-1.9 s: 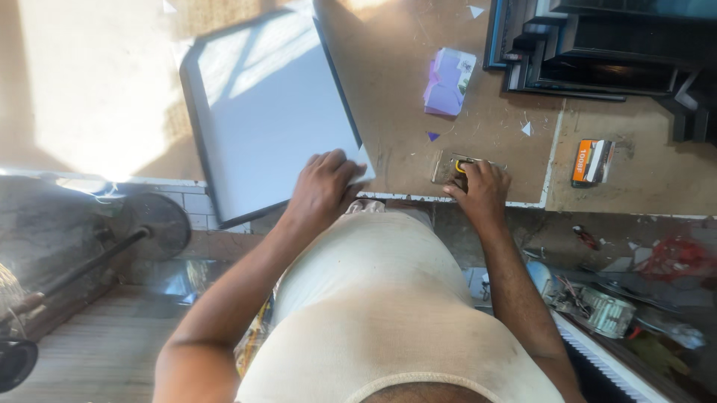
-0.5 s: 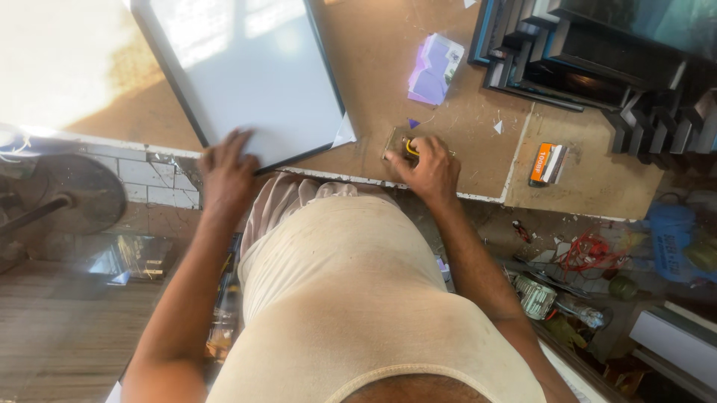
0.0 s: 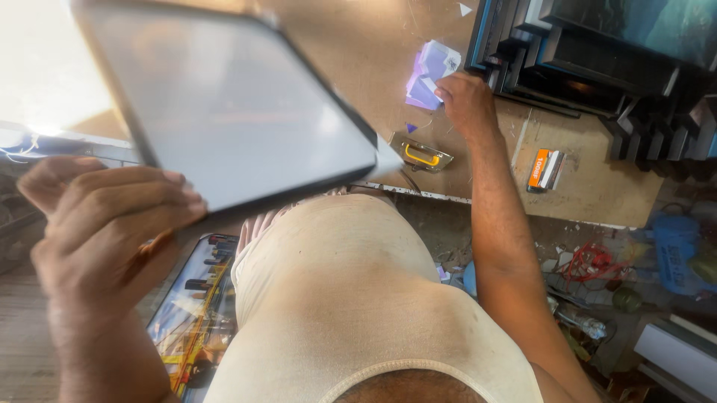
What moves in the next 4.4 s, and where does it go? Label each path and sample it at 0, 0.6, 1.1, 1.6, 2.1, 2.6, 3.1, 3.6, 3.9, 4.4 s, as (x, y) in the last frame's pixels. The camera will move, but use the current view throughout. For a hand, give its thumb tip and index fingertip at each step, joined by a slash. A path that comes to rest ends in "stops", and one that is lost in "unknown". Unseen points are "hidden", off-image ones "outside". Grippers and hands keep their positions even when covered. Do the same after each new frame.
black-framed dark reddish-brown picture: (230, 106) (131, 133) (136, 138) (197, 147) (187, 154) (285, 117) (240, 93) (241, 93) (239, 97) (219, 84)
metal staple gun with yellow grip: (421, 154) (421, 154) (421, 154) (421, 154) (421, 154) (421, 154) (400, 166) (372, 157) (369, 161) (393, 162)
white paper corner protector: (387, 159) hidden hidden hidden hidden (439, 111) (178, 180) (179, 177) (181, 183) (115, 179)
white paper corner protector: (435, 85) (473, 126) (377, 147) (329, 144) (367, 197) (330, 111) (355, 133) (355, 137) (354, 142) (346, 128)
left hand: (201, 220)/(190, 211) (351, 172)/(326, 94) (344, 166)/(310, 106) (327, 153)/(304, 145) (349, 222)/(339, 198) (320, 138)/(315, 96) (352, 147)/(351, 142) (359, 155)/(346, 144) (356, 160)/(344, 151) (296, 154)/(289, 141)
right hand: (436, 91)/(437, 85) (483, 162)/(499, 128) (399, 158)/(419, 132) (388, 171)/(412, 146) (391, 173)/(383, 174) (440, 109)/(441, 111) (399, 182)/(409, 164) (363, 167)/(385, 170) (359, 163)/(377, 169) (373, 153)/(397, 133)

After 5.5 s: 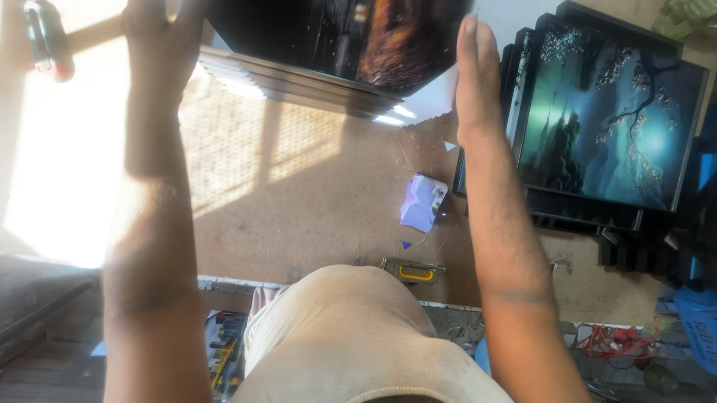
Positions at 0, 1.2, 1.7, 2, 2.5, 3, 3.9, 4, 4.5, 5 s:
black-framed dark reddish-brown picture: (334, 31) (375, 48) (375, 48) hidden hidden hidden hidden hidden hidden hidden
black-framed teal moonlit landscape picture: (607, 123) (607, 123) (487, 205) (482, 210) (436, 303) (365, 293) (291, 266) (298, 265) (315, 280) (341, 298)
white paper corner protector: hidden hidden hidden hidden hidden (428, 198) (379, 278) (383, 282) (378, 280) (379, 320)
right hand: (469, 34)/(477, 23) (492, 169)/(489, 168) (487, 265)/(485, 250) (459, 292)/(468, 281) (416, 255)/(410, 239) (430, 202)/(433, 199) (399, 291)/(420, 268) (403, 292)/(422, 270) (398, 304)/(406, 270) (368, 280)/(364, 300)

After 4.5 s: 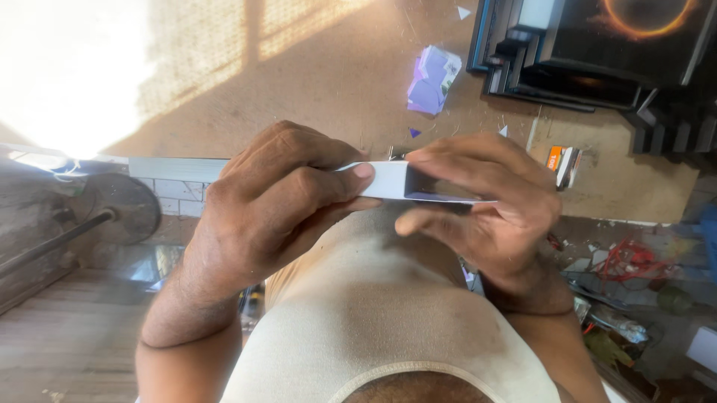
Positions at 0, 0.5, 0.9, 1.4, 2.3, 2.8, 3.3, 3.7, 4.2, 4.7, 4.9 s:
black-framed teal moonlit landscape picture: (286, 175) (298, 195) (259, 160) (268, 136) (278, 148) (267, 143) (254, 210) (235, 172) (257, 173) (232, 183) (255, 177)
metal staple gun with yellow grip: hidden hidden (406, 168) (411, 171) (384, 164) (427, 171) (427, 171) (427, 171) (427, 171) (421, 166) (419, 165)
white paper corner protector: (388, 180) (391, 230) (338, 172) (366, 149) (364, 148) (365, 151) (393, 177) hidden hidden hidden hidden
white paper corner protector: hidden hidden hidden hidden hidden hidden (433, 77) (468, 153) (389, 174) (366, 194) (374, 211)
left hand: (372, 209)/(356, 186) (368, 244)/(374, 194) (329, 199)/(320, 173) (368, 164)/(364, 155) (362, 172)/(354, 155) (269, 219)/(264, 220) (301, 256)/(284, 239) (359, 208)/(334, 149) (352, 180)/(331, 166) (360, 216)/(336, 184) (367, 231)/(359, 177)
right hand: (414, 209)/(425, 167) (375, 183)/(373, 208) (403, 172)/(413, 154) (411, 176)/(424, 169) (381, 167)/(402, 164) (413, 115)/(429, 94) (450, 79)/(450, 77) (474, 180)/(504, 147) (414, 171)/(433, 150) (381, 186)/(381, 169) (367, 176)/(372, 194)

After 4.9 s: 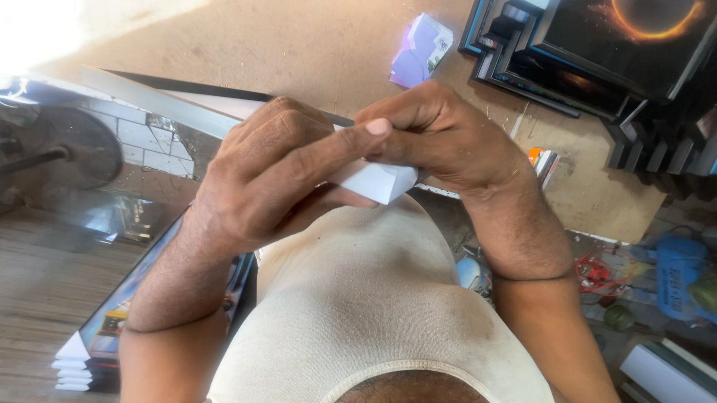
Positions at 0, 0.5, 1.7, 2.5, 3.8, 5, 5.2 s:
black-framed teal moonlit landscape picture: (247, 116) (239, 87) (252, 91) (230, 121) (213, 133) (258, 71) (218, 66)
metal staple gun with yellow grip: (414, 149) (409, 144) (385, 137) (426, 143) hidden hidden (413, 147)
white paper corner protector: hidden (377, 27) hidden (300, 27) hidden hidden hidden
white paper corner protector: (381, 181) (370, 119) (364, 118) (419, 79) hidden (435, 73) outside
white paper corner protector: hidden hidden hidden hidden (361, 151) (230, 44) (322, 113)
left hand: (369, 204)/(372, 138) (359, 140)/(354, 114) (365, 142)/(358, 124) (193, 204)/(188, 200) (333, 149)/(288, 138) (241, 76)/(225, 48) (299, 138)/(300, 114)
right hand: (381, 139)/(378, 164) (402, 148)/(418, 129) (369, 147)/(391, 149) (430, 81)/(433, 71) (390, 145)/(408, 124) (394, 100)/(400, 102) (390, 157)/(406, 132)

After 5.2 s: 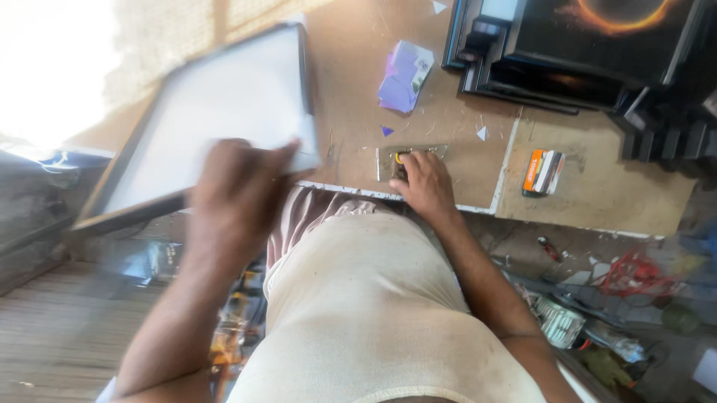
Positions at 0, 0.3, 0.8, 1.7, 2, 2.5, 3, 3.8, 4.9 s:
black-framed teal moonlit landscape picture: (207, 123) (244, 117) (257, 125) (259, 120) (244, 114) (199, 158) (170, 129) (196, 144) (248, 105)
metal staple gun with yellow grip: (408, 163) (401, 173) (365, 158) (395, 166) (408, 163) (408, 163) (408, 163) (408, 163) (407, 171)
white paper corner protector: (305, 148) (343, 148) (350, 144) (353, 149) (370, 132) (352, 171) hidden hidden (201, 193)
white paper corner protector: hidden hidden hidden hidden (415, 92) (442, 55) (352, 154) (331, 204) (363, 137)
left hand: (288, 173)/(284, 151) (346, 168)/(343, 152) (356, 162)/(343, 156) (258, 200)/(258, 198) (224, 221)/(217, 209) (290, 190)/(269, 134) (328, 186)/(292, 90) (308, 223)/(308, 182) (364, 155)/(361, 144)
right hand: (389, 176)/(400, 151) (405, 188)/(413, 175) (367, 169)/(386, 168) (391, 147)/(416, 140) (413, 107)/(420, 96) (477, 82)/(475, 73) (380, 156)/(409, 136) (344, 187)/(350, 187) (408, 181)/(421, 177)

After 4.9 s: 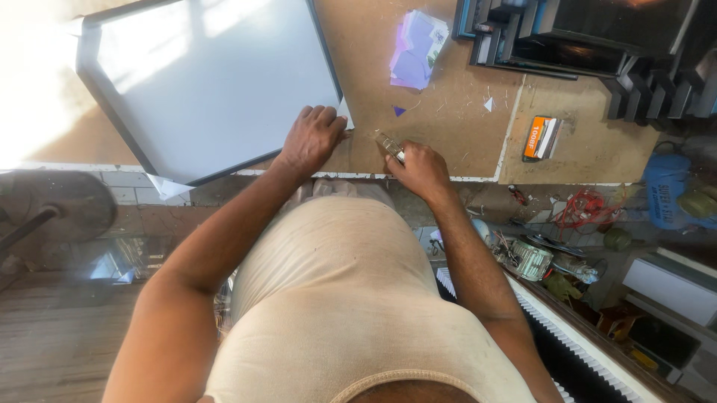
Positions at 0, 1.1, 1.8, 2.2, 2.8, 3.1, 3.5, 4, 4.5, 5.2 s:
black-framed teal moonlit landscape picture: (211, 81) (208, 93) (201, 102) (213, 107) outside outside outside hidden hidden hidden
black-framed fiery eclipse picture: (622, 20) (622, 20) (622, 20) (622, 20) (622, 20) (622, 20) (622, 20) (622, 20) (695, 75) (502, 147)
metal staple gun with yellow grip: (392, 149) (359, 136) (398, 153) (405, 147) (414, 138) (414, 138) (414, 138) (414, 138) (414, 138) hidden
white paper corner protector: (168, 188) (166, 189) (121, 214) hidden hidden hidden hidden hidden hidden hidden
white paper corner protector: (345, 114) (343, 121) (340, 132) (345, 89) hidden hidden hidden hidden hidden hidden
left hand: (347, 135)/(343, 122) (346, 139)/(333, 133) (304, 158)/(295, 153) (154, 114)/(70, 49) outside outside outside (201, 74)/(174, 48) (239, 70)/(230, 37) outside
right hand: (393, 159)/(406, 153) (352, 143)/(371, 146) (378, 148)/(401, 135) (364, 146)/(380, 103) outside outside outside (536, 57)/(530, 62) (524, 145)/(515, 134) (475, 197)/(486, 179)

